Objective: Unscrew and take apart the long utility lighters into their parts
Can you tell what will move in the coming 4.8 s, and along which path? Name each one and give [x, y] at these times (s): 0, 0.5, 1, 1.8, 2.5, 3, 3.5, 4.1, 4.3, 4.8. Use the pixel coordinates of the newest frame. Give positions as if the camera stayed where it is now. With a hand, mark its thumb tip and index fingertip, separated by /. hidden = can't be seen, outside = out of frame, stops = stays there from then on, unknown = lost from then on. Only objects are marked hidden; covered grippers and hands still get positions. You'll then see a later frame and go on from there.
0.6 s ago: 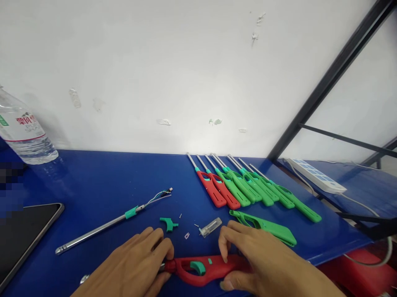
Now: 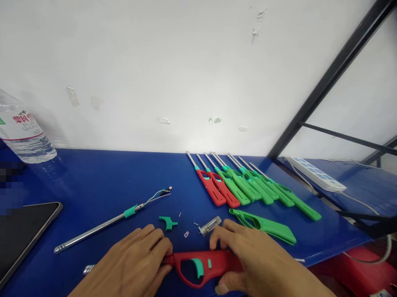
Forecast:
red lighter casing top half: [208, 266] [199, 265] [198, 262] [258, 245] [263, 243] stops
red lighter casing bottom half: hidden hidden hidden [205, 268] [208, 273] [199, 271] [206, 275] [212, 272] [215, 272] [207, 268]
metal nozzle tube with teal collar and wires: [90, 269] [88, 270] [85, 269] [92, 258] [114, 258] [116, 268] [123, 266] [127, 265] [132, 263] [147, 263]
teal lighter trigger: [198, 267] [196, 265] [194, 263] [192, 263] [194, 264] [166, 241] [161, 238] stops
clear fuel tank: hidden hidden hidden [223, 258] [218, 260] [213, 254] [214, 255] [220, 248] [220, 253] [209, 224]
right hand: outside/[211, 258] [192, 293]/[192, 258] [192, 283]/[193, 261] [250, 246]/[245, 227] [226, 262]/[216, 256] [226, 261]/[213, 250] [228, 261]/[215, 250] [240, 257]/[224, 246] [239, 260]/[223, 248] [212, 226]/[205, 224]

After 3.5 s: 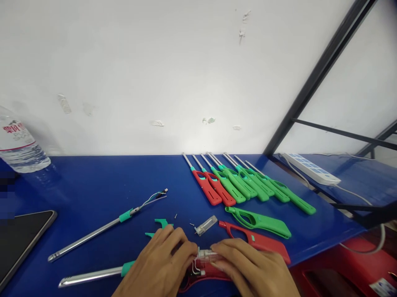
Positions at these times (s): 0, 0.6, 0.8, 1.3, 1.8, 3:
red lighter casing bottom half: [202, 275] [208, 271] [210, 271] [202, 268] [197, 269] [198, 269]
metal nozzle tube with teal collar and wires: [118, 271] [122, 269] [126, 267] [139, 266] [139, 266] [96, 256]
clear fuel tank: [210, 255] [216, 247] [215, 252] [204, 224] [195, 210] [195, 210]
left hand: [184, 258]/[194, 260] [200, 275]/[204, 246] [206, 262]/[202, 240] [158, 225]/[161, 229] [145, 258]/[157, 239] [159, 253]/[175, 246]
right hand: [223, 259]/[210, 250] [234, 255]/[219, 245] [233, 258]/[218, 247] [207, 226]/[200, 224] [206, 278]/[202, 249] [211, 278]/[204, 257]

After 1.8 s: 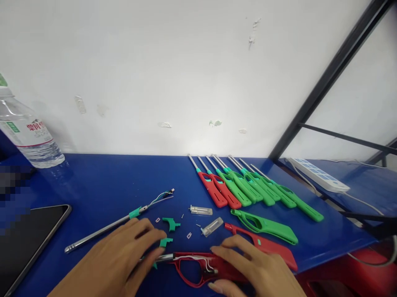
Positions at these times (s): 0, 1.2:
metal nozzle tube with teal collar and wires: [155, 261] [113, 248]
left hand: [154, 254]/[165, 237] [169, 250]/[184, 244]
right hand: [213, 279]/[208, 250] [217, 279]/[210, 258]

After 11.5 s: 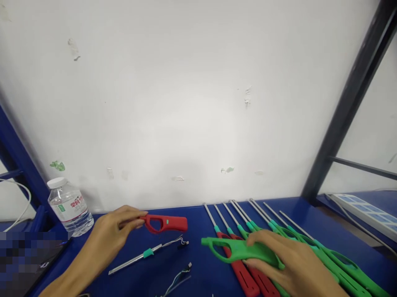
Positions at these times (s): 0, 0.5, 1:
red lighter casing top half: [166, 223] [180, 212] [179, 213]
green lighter casing: [243, 250] [198, 232] [186, 224]
left hand: [145, 217]/[148, 217] [167, 209]/[165, 206] [166, 212]/[165, 207]
right hand: [247, 255]/[247, 249] [202, 236]/[203, 227] [191, 228]/[191, 219]

